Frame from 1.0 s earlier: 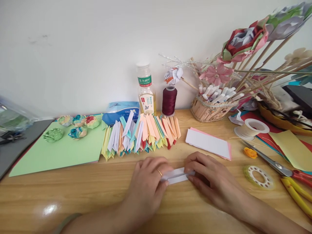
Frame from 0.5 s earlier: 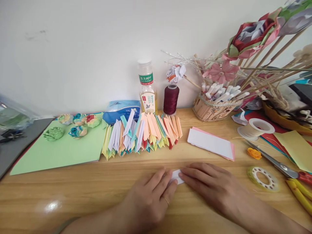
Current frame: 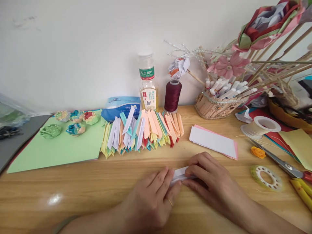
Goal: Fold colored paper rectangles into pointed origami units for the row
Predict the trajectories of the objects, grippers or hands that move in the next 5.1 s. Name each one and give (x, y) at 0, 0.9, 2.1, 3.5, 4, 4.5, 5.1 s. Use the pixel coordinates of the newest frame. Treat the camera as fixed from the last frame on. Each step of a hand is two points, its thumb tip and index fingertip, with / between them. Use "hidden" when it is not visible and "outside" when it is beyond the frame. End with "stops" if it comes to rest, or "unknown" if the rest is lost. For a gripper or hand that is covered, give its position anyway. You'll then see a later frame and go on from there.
white folded paper unit: (179, 174) (178, 175) (178, 175) (180, 171) (179, 173) (184, 187) (104, 135)
left hand: (172, 197)/(180, 182) (165, 194)/(176, 181) (175, 190)/(171, 187) (163, 171)/(168, 171) (176, 178)/(176, 174) (173, 191)/(175, 191) (98, 142)/(103, 136)
right hand: (185, 176)/(187, 178) (184, 172)/(186, 179) (193, 182)/(186, 179) (195, 167)/(190, 165) (189, 174)/(190, 181) (197, 201)/(187, 195) (211, 170)/(206, 171)

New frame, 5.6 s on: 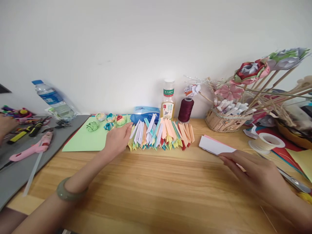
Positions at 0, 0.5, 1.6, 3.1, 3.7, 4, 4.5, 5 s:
white paper rectangle: (217, 147) (216, 147) (191, 176) (195, 171) stops
left hand: (130, 127)/(131, 124) (147, 127)/(147, 124) (185, 180)/(183, 185) (177, 172)/(179, 172) (176, 170)/(177, 174) (175, 170)/(177, 174) (175, 171)/(182, 173) (173, 177)/(192, 173)
right hand: (224, 161)/(220, 160) (225, 157)/(224, 155) (204, 183)/(195, 184) (210, 175)/(208, 170) (209, 172)/(211, 175) (208, 169)/(210, 174) (209, 170)/(208, 172) (214, 173)/(210, 173)

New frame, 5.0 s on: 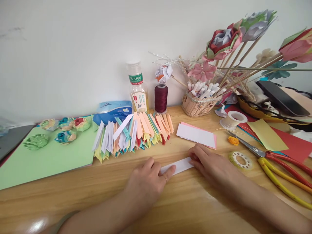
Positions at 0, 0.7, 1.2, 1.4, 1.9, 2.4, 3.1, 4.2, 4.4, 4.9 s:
white paper rectangle: (177, 167) (176, 167) (176, 169) (176, 168) (175, 168) (178, 171) (165, 172) (168, 163) (166, 163) (163, 162)
left hand: (157, 176)/(174, 166) (159, 188)/(173, 174) (151, 196)/(162, 178) (148, 196)/(160, 178) (145, 194)/(159, 179) (148, 190)/(160, 179) (159, 183)/(171, 185) (158, 180)/(160, 180) (161, 196)/(161, 197) (161, 205)/(164, 195)
right hand: (195, 161)/(191, 162) (195, 185)/(181, 175) (206, 184)/(188, 172) (211, 180)/(194, 171) (191, 183)/(176, 174) (203, 173)/(197, 162) (176, 200)/(166, 196) (172, 177)/(174, 187) (170, 176)/(174, 184) (169, 172)/(171, 179)

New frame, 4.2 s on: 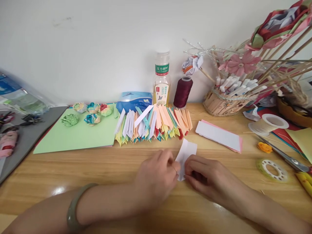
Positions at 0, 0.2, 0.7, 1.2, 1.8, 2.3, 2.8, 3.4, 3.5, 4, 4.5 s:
white paper rectangle: (185, 158) (183, 158) (181, 156) (181, 155) (181, 155) (190, 155) (204, 180) (207, 191) (207, 192) stops
left hand: (173, 171)/(175, 173) (177, 186)/(176, 188) (177, 194)/(180, 186) (179, 190)/(182, 180) (177, 187)/(181, 175) (173, 173)/(174, 169) (181, 188)/(182, 182) (179, 183)/(188, 172) stops
right hand: (189, 171)/(190, 181) (187, 170)/(190, 179) (185, 166)/(187, 173) (185, 167)/(187, 173) (186, 167)/(187, 172) (199, 178)/(186, 173) (215, 190)/(198, 181) (197, 166)/(192, 157) (197, 165)/(192, 158) (200, 167)/(190, 166) (205, 177)/(191, 172)

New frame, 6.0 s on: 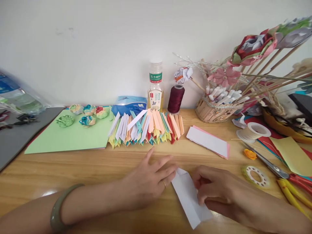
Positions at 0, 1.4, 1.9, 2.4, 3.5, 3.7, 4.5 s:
white paper rectangle: (190, 197) (179, 170) (180, 169) (179, 173) (187, 190) (186, 190) (182, 172)
left hand: (166, 182)/(176, 172) (171, 196)/(175, 187) (170, 198)/(169, 194) (167, 180)/(169, 176) (171, 175)/(178, 169) (170, 175)/(178, 170) (166, 171)/(167, 168)

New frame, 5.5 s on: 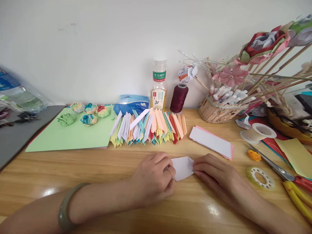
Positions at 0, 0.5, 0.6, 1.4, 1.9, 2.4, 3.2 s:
left hand: (173, 176)/(171, 176) (175, 176)/(172, 176) (175, 176)/(172, 177) (169, 170)/(171, 174) (168, 170)/(171, 175) (174, 171)/(183, 172) (169, 178)/(177, 178)
right hand: (199, 171)/(193, 173) (195, 166)/(196, 174) (196, 167)/(196, 174) (194, 165)/(196, 172) (193, 166)/(197, 171) (194, 166)/(196, 171) (202, 167)/(196, 170)

